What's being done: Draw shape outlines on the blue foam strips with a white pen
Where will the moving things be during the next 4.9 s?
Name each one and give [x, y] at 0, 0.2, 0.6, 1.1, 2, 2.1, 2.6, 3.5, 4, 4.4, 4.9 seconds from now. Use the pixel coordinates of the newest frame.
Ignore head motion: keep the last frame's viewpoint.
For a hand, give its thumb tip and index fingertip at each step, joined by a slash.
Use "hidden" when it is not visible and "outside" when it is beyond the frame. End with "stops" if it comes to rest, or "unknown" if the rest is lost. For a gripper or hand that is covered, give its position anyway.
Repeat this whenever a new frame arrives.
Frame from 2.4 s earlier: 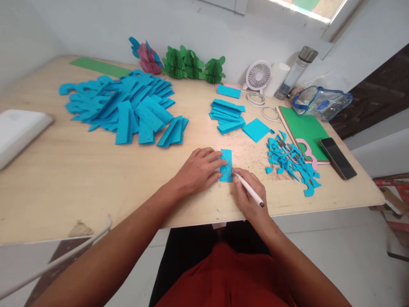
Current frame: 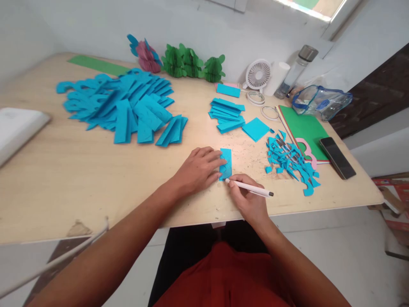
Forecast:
right hand: [232, 182]/[228, 183] [232, 182]/[228, 183] [230, 182]/[226, 184] [232, 182]/[227, 184] [229, 183]/[224, 184] [229, 184]/[225, 184] [232, 183]/[228, 184] [234, 182]/[230, 183] [237, 181]/[233, 181] [239, 180]/[235, 181] [240, 178]/[236, 179]

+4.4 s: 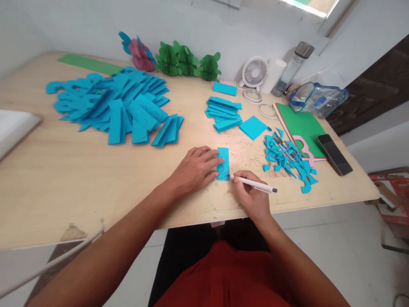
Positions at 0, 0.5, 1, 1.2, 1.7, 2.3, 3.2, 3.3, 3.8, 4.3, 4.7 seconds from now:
white pen: [253, 183] [253, 182] [255, 180] [250, 180] [239, 188] [246, 169] [242, 165] [244, 160] [240, 158] stops
right hand: [236, 179]/[232, 180] [237, 177]/[233, 178] [239, 173]/[234, 171] [235, 173]/[228, 168] [230, 177]/[223, 169] [233, 164]/[226, 160] [229, 160]/[223, 155] [230, 156]/[223, 153] [226, 154]/[221, 155] stops

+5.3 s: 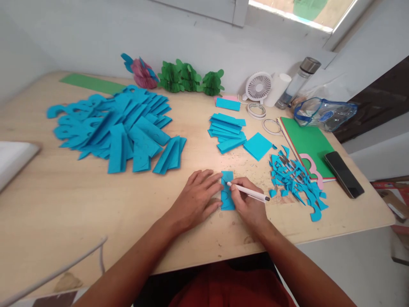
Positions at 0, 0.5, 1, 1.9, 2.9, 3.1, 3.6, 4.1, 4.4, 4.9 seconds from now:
white pen: [248, 191] [247, 191] [249, 190] [249, 191] [250, 192] [250, 192] [250, 192] [248, 192] [246, 193] [253, 199]

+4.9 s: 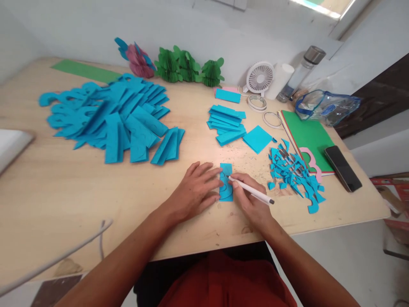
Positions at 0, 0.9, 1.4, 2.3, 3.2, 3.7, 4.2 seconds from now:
white pen: [251, 190] [246, 199] [254, 195] [246, 196] [246, 197] [246, 196] [249, 197]
right hand: [236, 183]/[229, 179] [234, 190]/[226, 182] [235, 191]/[230, 187] [231, 190]/[225, 190] [231, 191]/[226, 189] [231, 191]/[226, 189] [235, 192]/[230, 191]

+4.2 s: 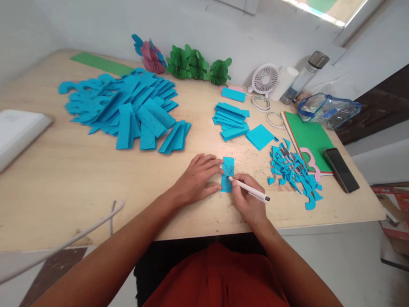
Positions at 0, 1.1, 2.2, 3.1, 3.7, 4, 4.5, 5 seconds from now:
white pen: [249, 188] [250, 189] [245, 191] [259, 190] [255, 187] [253, 190] [252, 190] [255, 191]
blue scalloped cutout template: [226, 176] [226, 176] [226, 176] [226, 176] [225, 175] [227, 178] [240, 184] [245, 183]
left hand: [219, 185]/[223, 176] [220, 187]/[223, 176] [220, 187]/[224, 176] [219, 177]/[223, 174] [218, 173]/[220, 174] [218, 176]/[221, 177] [221, 178]/[221, 171] [222, 188]/[224, 191]
right hand: [236, 183]/[231, 182] [236, 184]/[232, 186] [231, 186]/[227, 189] [248, 180]/[243, 173] [247, 182]/[241, 173] [246, 183]/[240, 174] [245, 185]/[243, 176] [248, 183]/[247, 176]

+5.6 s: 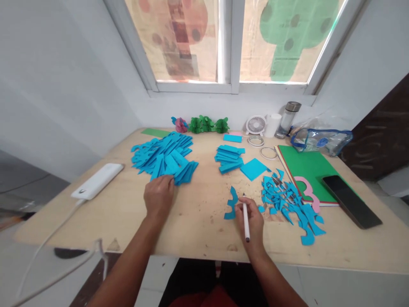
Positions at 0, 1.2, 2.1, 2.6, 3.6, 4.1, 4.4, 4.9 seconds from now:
white pen: [246, 219] [248, 227] [244, 218] [234, 213] [239, 209] [239, 206] [239, 202] [264, 207]
folded blue strip: [231, 166] [231, 166] [204, 191] [205, 207] [214, 224] [214, 221] [212, 220] [241, 209]
folded blue strip: [231, 164] [231, 164] [203, 188] [204, 203] [211, 220] [212, 215] [212, 213] [214, 193]
left hand: [171, 181]/[174, 179] [199, 182]/[203, 177] [192, 198]/[195, 201] [198, 216]/[199, 216] [209, 232]/[212, 217] [205, 236]/[211, 222] [201, 231]/[207, 219] [201, 201]/[208, 194]
right hand: [238, 207]/[238, 202] [234, 212]/[235, 206] [233, 207]/[234, 201] [218, 202]/[226, 194] [223, 198]/[230, 193] [226, 195]/[228, 194] [227, 192]/[228, 192] [253, 193]/[255, 192]

